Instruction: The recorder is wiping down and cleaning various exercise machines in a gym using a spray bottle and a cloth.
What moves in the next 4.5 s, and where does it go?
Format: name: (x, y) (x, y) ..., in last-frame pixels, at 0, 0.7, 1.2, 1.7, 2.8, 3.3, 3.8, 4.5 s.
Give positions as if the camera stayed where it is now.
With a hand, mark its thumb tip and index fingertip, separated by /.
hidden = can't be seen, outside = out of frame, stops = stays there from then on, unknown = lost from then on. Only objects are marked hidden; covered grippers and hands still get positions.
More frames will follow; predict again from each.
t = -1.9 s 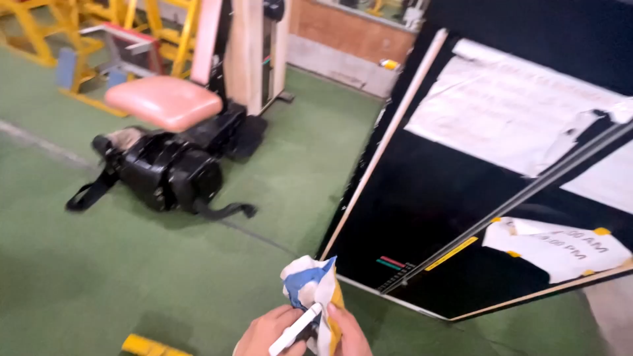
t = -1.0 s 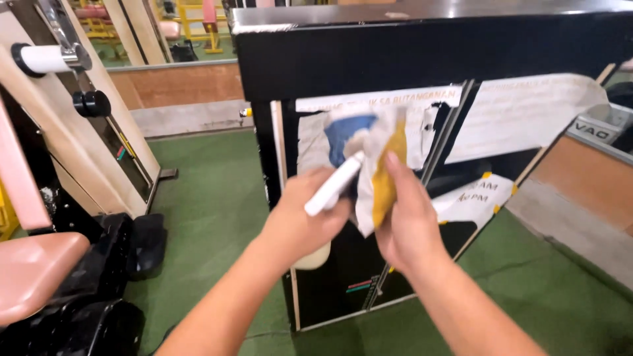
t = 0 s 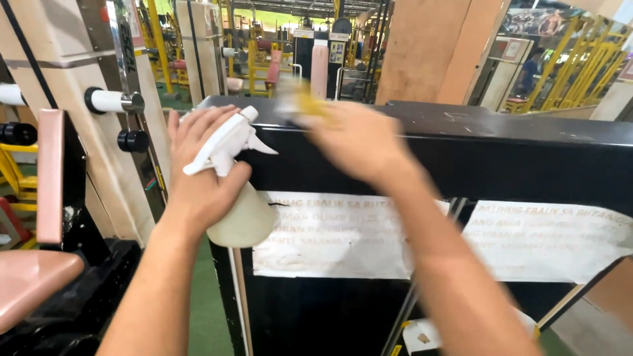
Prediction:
white spray bottle: (234, 183) (196, 185) (209, 185) (331, 181) (363, 185) (359, 187) (406, 173) (503, 160)
yellow, white and blue cloth: (302, 102) (225, 116) (368, 116) (500, 114) hidden (434, 143) (629, 124) (569, 117)
left hand: (242, 167)/(239, 114) (213, 173)/(201, 119) (224, 172)/(219, 120) (348, 169)/(328, 108) (370, 170)/(371, 135) (361, 175)/(367, 138) (418, 165)/(418, 121) (524, 144)/(502, 110)
right hand: (317, 122)/(325, 115) (236, 112)/(239, 117) (379, 119)/(388, 119) (502, 119)/(491, 115) unknown

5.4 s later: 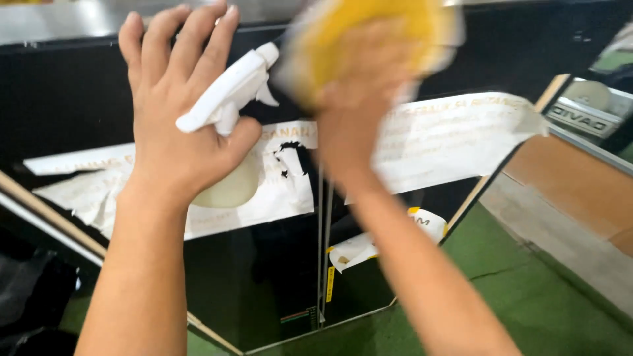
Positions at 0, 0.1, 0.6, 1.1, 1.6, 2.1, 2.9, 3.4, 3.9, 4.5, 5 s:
white spray bottle: (228, 129) (224, 126) (217, 134) (175, 156) outside outside outside (160, 355) (206, 305) (240, 286) (230, 288)
yellow, white and blue cloth: (368, 44) (310, 58) (598, 54) (505, 38) (92, 51) outside (207, 302) (221, 290) (341, 270) (340, 258) (325, 256)
left hand: (246, 117)/(228, 23) (247, 118)/(229, 24) (235, 121)/(222, 21) (197, 144)/(157, 32) outside outside outside/(138, 348) (170, 354)/(181, 322) (214, 307)/(222, 278) (248, 285)/(249, 258) (236, 288)/(238, 263)
right hand: (334, 89)/(354, 44) (285, 114)/(285, 60) (560, 68)/(620, 45) (472, 69)/(522, 32) (99, 124)/(32, 55) (4, 221)/outside (222, 312)/(201, 305) (234, 307)/(210, 296) (335, 268)/(337, 256) (329, 257)/(342, 254) (328, 251)/(324, 254)

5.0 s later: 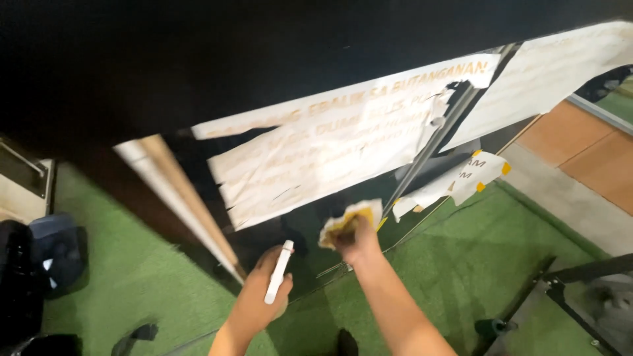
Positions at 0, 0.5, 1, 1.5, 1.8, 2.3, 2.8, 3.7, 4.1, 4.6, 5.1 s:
white spray bottle: (279, 277) outside outside (59, 293) (46, 245) (38, 221) (50, 224) (7, 126) (70, 122) (98, 133) (94, 167)
yellow, white and blue cloth: (351, 223) (241, 285) (113, 338) (140, 289) (108, 225) (126, 202) (99, 183) (65, 173) (121, 180) (107, 157) (174, 255)
left hand: (286, 276)/(282, 247) outside/(168, 355) outside/(67, 343) (67, 298)/(82, 262) (48, 257)/(68, 226) (39, 228)/(61, 201) (53, 231)/(72, 203) (3, 139)/(26, 128) (65, 129)/(89, 125) (92, 139)/(117, 134) (86, 175)/(110, 176)
right hand: (355, 219)/(347, 221) (243, 289)/(251, 280) (125, 329)/(133, 319) (141, 293)/(127, 287) (107, 247)/(102, 229) (122, 228)/(119, 206) (100, 215)/(98, 188) (64, 181)/(61, 165) (118, 193)/(119, 169) (105, 159)/(117, 141) (160, 261)/(175, 250)

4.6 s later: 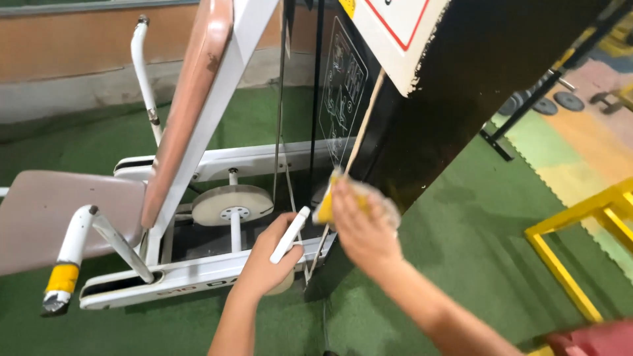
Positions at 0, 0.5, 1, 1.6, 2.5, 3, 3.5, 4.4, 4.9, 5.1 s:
white spray bottle: (286, 247) (307, 282) (324, 272) (314, 275) (333, 277) (296, 263) (301, 247) (315, 218) (315, 262) (347, 250)
yellow, white and blue cloth: (354, 205) (357, 271) (394, 224) (361, 271) (370, 269) (351, 247) (436, 201) (394, 121) (363, 277) (453, 226)
left hand: (301, 247)/(299, 220) (322, 284)/(325, 260) (330, 282)/(341, 257) (318, 283)/(329, 263) (337, 283)/(346, 263) (303, 268)/(313, 248) (310, 251)/(322, 230) (324, 227)/(336, 199) (327, 264)/(336, 239) (356, 255)/(364, 226)
right hand: (344, 221)/(339, 191) (360, 287)/(350, 273) (403, 232)/(414, 218) (364, 265)/(355, 260) (373, 271)/(362, 268) (354, 242)/(340, 237) (414, 213)/(420, 197) (396, 139)/(397, 113) (369, 282)/(360, 266) (457, 243)/(454, 227)

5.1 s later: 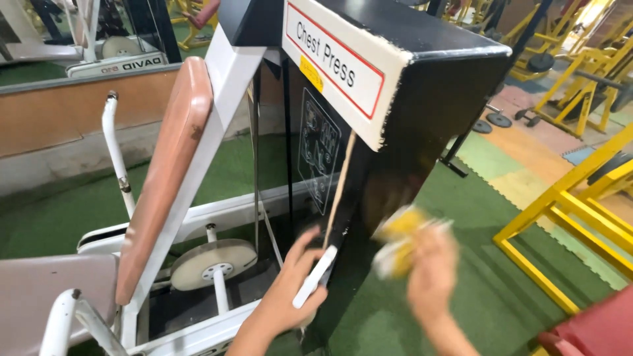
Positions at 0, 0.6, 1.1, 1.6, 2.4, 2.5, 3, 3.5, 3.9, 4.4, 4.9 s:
white spray bottle: (313, 284) (321, 261) (310, 256) (299, 267) (312, 246) (327, 230) (330, 215) (284, 173) (252, 125) (221, 106) (213, 108)
yellow, white and blue cloth: (405, 240) (380, 201) (363, 215) (346, 203) (492, 132) (532, 86) (415, 37) (330, 20) (303, 6) outside (265, 22)
left hand: (322, 287)/(325, 257) (333, 257)/(342, 230) (319, 256)/(331, 225) (311, 262)/(316, 224) (323, 249)/(330, 218) (337, 236)/(345, 206) (341, 212)/(354, 185) (298, 164)/(298, 138) (263, 124)/(269, 100) (229, 103)/(242, 83) (221, 105)/(235, 85)
right hand: (412, 255)/(407, 241) (373, 216)/(383, 189) (365, 230)/(365, 207) (347, 218)/(349, 200) (473, 170)/(477, 161) (472, 132)/(489, 114) (383, 79)/(395, 7) (321, 83)/(319, 26) (294, 61)/(288, 1) outside (268, 49)/(253, 12)

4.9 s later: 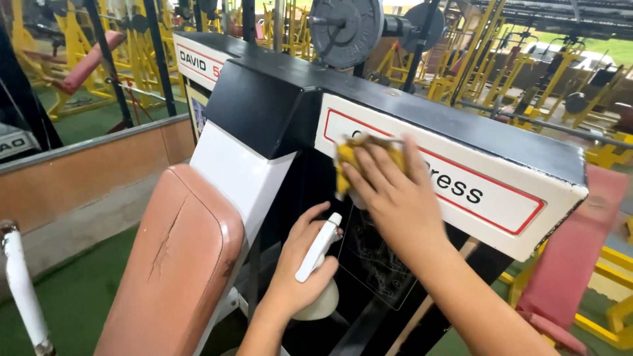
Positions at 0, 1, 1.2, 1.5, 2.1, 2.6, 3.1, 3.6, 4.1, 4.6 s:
white spray bottle: (318, 265) (227, 259) (234, 255) (238, 248) (236, 270) (214, 286) (223, 286) (230, 328) outside hidden
yellow, white and blue cloth: (366, 166) (232, 123) (226, 132) (244, 142) (219, 144) (216, 185) (197, 160) (235, 242) outside outside
left hand: (329, 260)/(336, 233) (215, 210)/(221, 190) (222, 207)/(228, 194) (224, 203)/(227, 192) (218, 238)/(223, 212) (187, 257)/(194, 219) (195, 264)/(194, 232) (199, 306)/(202, 277) outside outside
right hand: (373, 191)/(350, 157) (223, 126)/(223, 99) (217, 135)/(208, 112) (239, 144)/(234, 115) (213, 165)/(209, 141) (210, 203)/(213, 177) (189, 174)/(194, 157) (239, 240)/(243, 236) outside outside

